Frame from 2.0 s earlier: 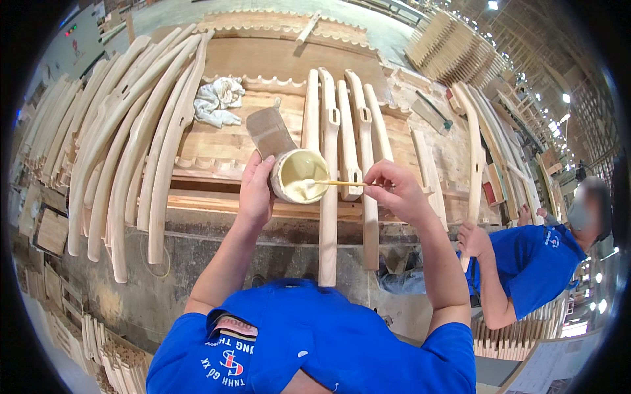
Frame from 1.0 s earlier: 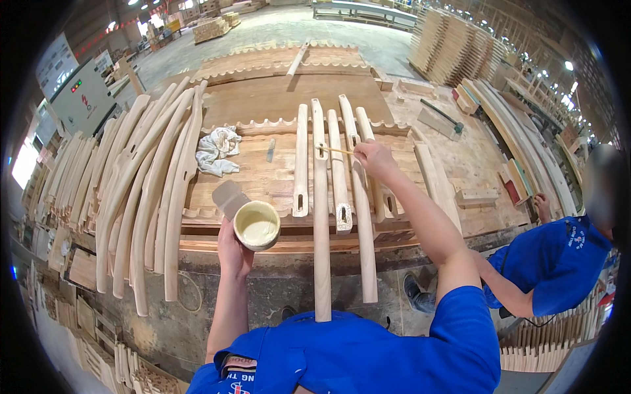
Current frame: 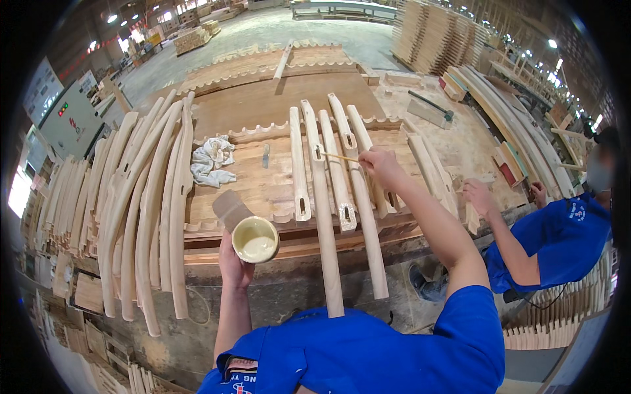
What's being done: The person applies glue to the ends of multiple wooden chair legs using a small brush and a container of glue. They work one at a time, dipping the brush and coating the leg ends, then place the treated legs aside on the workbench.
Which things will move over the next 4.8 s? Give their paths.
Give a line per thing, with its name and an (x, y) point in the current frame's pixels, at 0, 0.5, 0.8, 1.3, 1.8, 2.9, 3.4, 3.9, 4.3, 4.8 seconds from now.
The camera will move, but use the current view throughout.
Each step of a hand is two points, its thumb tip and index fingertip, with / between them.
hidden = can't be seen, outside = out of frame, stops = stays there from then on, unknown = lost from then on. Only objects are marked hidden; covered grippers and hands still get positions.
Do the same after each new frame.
glue cup with flat brown base: (254, 239) (287, 280) (310, 294) (321, 296) (250, 283) (249, 261) stops
thin glue brush: (341, 157) (334, 156) (338, 154) (332, 146) (333, 146) (340, 156) (341, 147) (337, 145) (339, 150) (332, 150)
left hand: (232, 229)/(242, 217) (268, 258)/(287, 255) (290, 267)/(319, 261) (299, 272)/(324, 266) (230, 289)/(237, 274) (222, 265)/(231, 254) (223, 263)/(231, 253) stops
right hand: (364, 160)/(363, 158) (355, 156)/(356, 156) (357, 156)/(357, 156) (350, 147)/(351, 148) (349, 146)/(349, 146) (358, 158)/(357, 156) (354, 148)/(355, 148) (353, 150)/(354, 149) (353, 152)/(356, 152) (344, 153)/(346, 150)

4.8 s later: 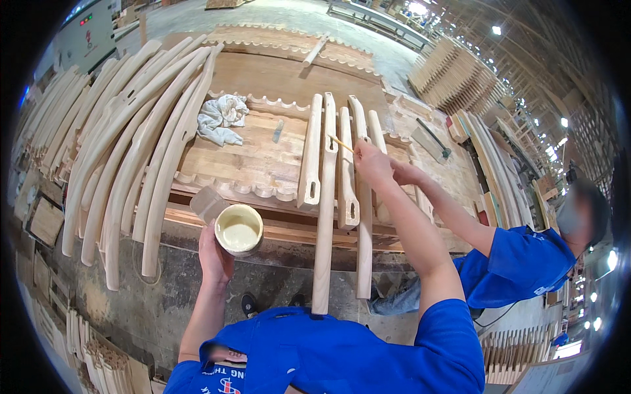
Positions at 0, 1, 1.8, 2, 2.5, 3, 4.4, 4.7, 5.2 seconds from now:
glue cup with flat brown base: (239, 229) (254, 221) (273, 217) (286, 226) (290, 227) (301, 220) (282, 225) (266, 225) (266, 226)
thin glue brush: (346, 147) (345, 142) (329, 210) (324, 223) (316, 234) (335, 229) (342, 205) (332, 222) (328, 224)
left hand: (211, 222)/(222, 218) (226, 210)/(235, 207) (238, 203)/(244, 196) (255, 205)/(262, 201) (258, 207)/(266, 204) (268, 204)/(276, 200) (249, 217)/(255, 211) (234, 216)/(240, 210) (236, 210)/(243, 205)
right hand: (356, 153)/(359, 152) (356, 151)/(357, 151) (361, 216)/(363, 214) (352, 222)/(356, 220) (341, 233)/(344, 229) (355, 241)/(355, 238) (365, 222)/(363, 213) (351, 243)/(348, 233) (342, 252)/(341, 243)

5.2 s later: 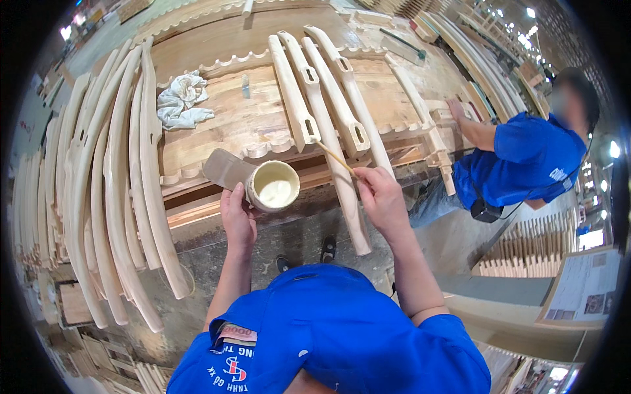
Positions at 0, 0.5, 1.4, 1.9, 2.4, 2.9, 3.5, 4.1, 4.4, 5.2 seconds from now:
glue cup with flat brown base: (273, 186) (269, 185) (265, 182) (264, 182) (264, 183) (261, 185) (264, 185) (266, 184) (270, 178) (284, 173)
thin glue brush: (337, 159) (337, 165) (329, 143) (331, 145) (332, 141) (338, 157) (347, 147) (336, 142) (326, 174) (319, 184)
left hand: (236, 185)/(241, 176) (235, 182)/(240, 175) (232, 179)/(237, 173) (231, 180)/(236, 172) (229, 181)/(233, 173) (228, 182)/(232, 173) (229, 181)/(235, 174) (231, 179)/(237, 173) (233, 172)/(238, 172) (246, 166)/(253, 162)
right hand: (363, 183)/(358, 173) (362, 186)/(357, 176) (348, 162)/(345, 155) (354, 165)/(351, 157) (359, 164)/(353, 153) (368, 174)/(361, 164) (365, 172)/(360, 160) (364, 172)/(357, 159) (365, 197)/(359, 187) (352, 206)/(349, 204)

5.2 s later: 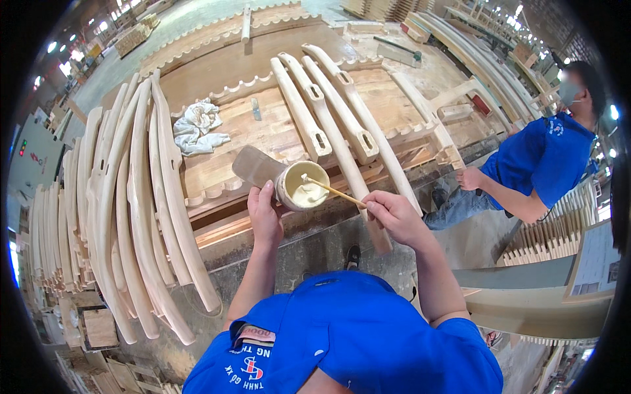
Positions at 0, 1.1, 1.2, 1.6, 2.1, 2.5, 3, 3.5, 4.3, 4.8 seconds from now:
glue cup with flat brown base: (303, 185) (293, 186) (291, 188) (290, 187) (285, 188) (286, 188) (282, 191) (282, 194) (288, 192) (292, 194)
thin glue brush: (336, 192) (349, 154) (356, 165) (356, 160) (351, 154) (346, 151) (344, 149) (343, 162) (334, 178) (321, 179)
left hand: (266, 182)/(272, 178) (262, 186)/(265, 186) (261, 187)/(264, 188) (260, 187)/(263, 186) (255, 189)/(258, 186) (255, 189)/(258, 185) (250, 193)/(253, 190) (252, 195)/(255, 191) (256, 192)/(260, 191) (257, 185)/(263, 184)
right hand: (368, 209)/(366, 208) (376, 172)/(374, 167) (382, 180)/(380, 175) (378, 175)/(376, 170) (374, 173)/(372, 167) (368, 168)/(368, 164) (365, 163)/(363, 161) (372, 172)/(368, 168) (370, 187)/(366, 182) (353, 173)/(355, 170)

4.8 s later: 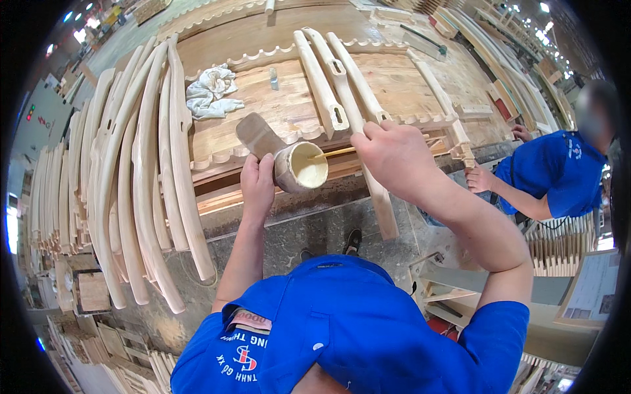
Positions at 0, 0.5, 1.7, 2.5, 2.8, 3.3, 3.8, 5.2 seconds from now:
glue cup with flat brown base: (302, 166) (291, 174) (289, 191) (305, 207) (300, 199) (255, 152) (212, 114) (238, 75)
thin glue brush: (335, 153) (315, 152) (352, 193) (322, 193) (328, 166) (286, 121) (227, 75) (259, 107)
left hand: (267, 153)/(273, 153) (256, 163)/(261, 164) (239, 173)/(233, 153) (254, 190)/(243, 169) (243, 183)/(232, 162) (214, 132)/(210, 117) (197, 91)/(202, 88) (273, 51)/(273, 52)
right hand: (369, 150)/(371, 148) (349, 138)/(352, 137) (399, 183)/(399, 178) (363, 168)/(354, 172) (370, 143)/(359, 145) (316, 98)/(317, 97) (249, 48)/(248, 47) (364, 170)/(380, 138)

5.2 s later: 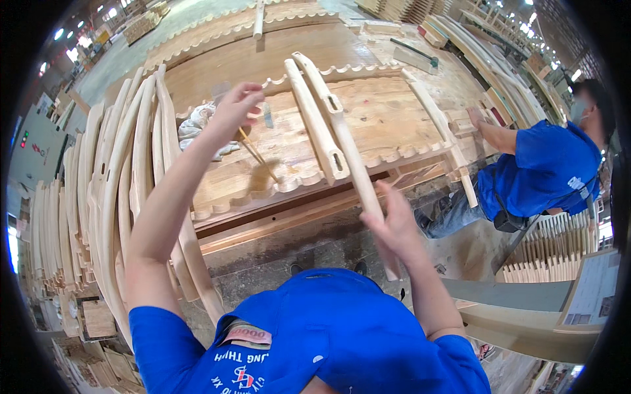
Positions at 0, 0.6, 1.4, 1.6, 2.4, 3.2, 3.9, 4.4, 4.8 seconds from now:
long curved wooden chair leg: (346, 140) (435, 133) (437, 127) (442, 131) stops
short slotted wooden chair leg: (314, 120) (346, 89) (403, 100) stops
long curved wooden chair leg: (180, 202) (180, 202) (180, 202) (180, 202) (170, 204) (257, 131) (395, 128) (391, 122) (396, 122)
left hand: (260, 91)/(260, 90) (359, 89)/(345, 80) (397, 94)/(373, 84) (373, 138)/(359, 125) outside outside (367, 391)/(390, 373) outside/(401, 370) outside/(356, 392)
right hand: (363, 213)/(377, 179) (442, 221)/(444, 189) (476, 187)/(479, 174) (468, 189)/(468, 191) (213, 287)/(207, 282) (298, 271)/(294, 242) (423, 215)/(429, 190) (416, 210)/(426, 180) (420, 209)/(419, 183)

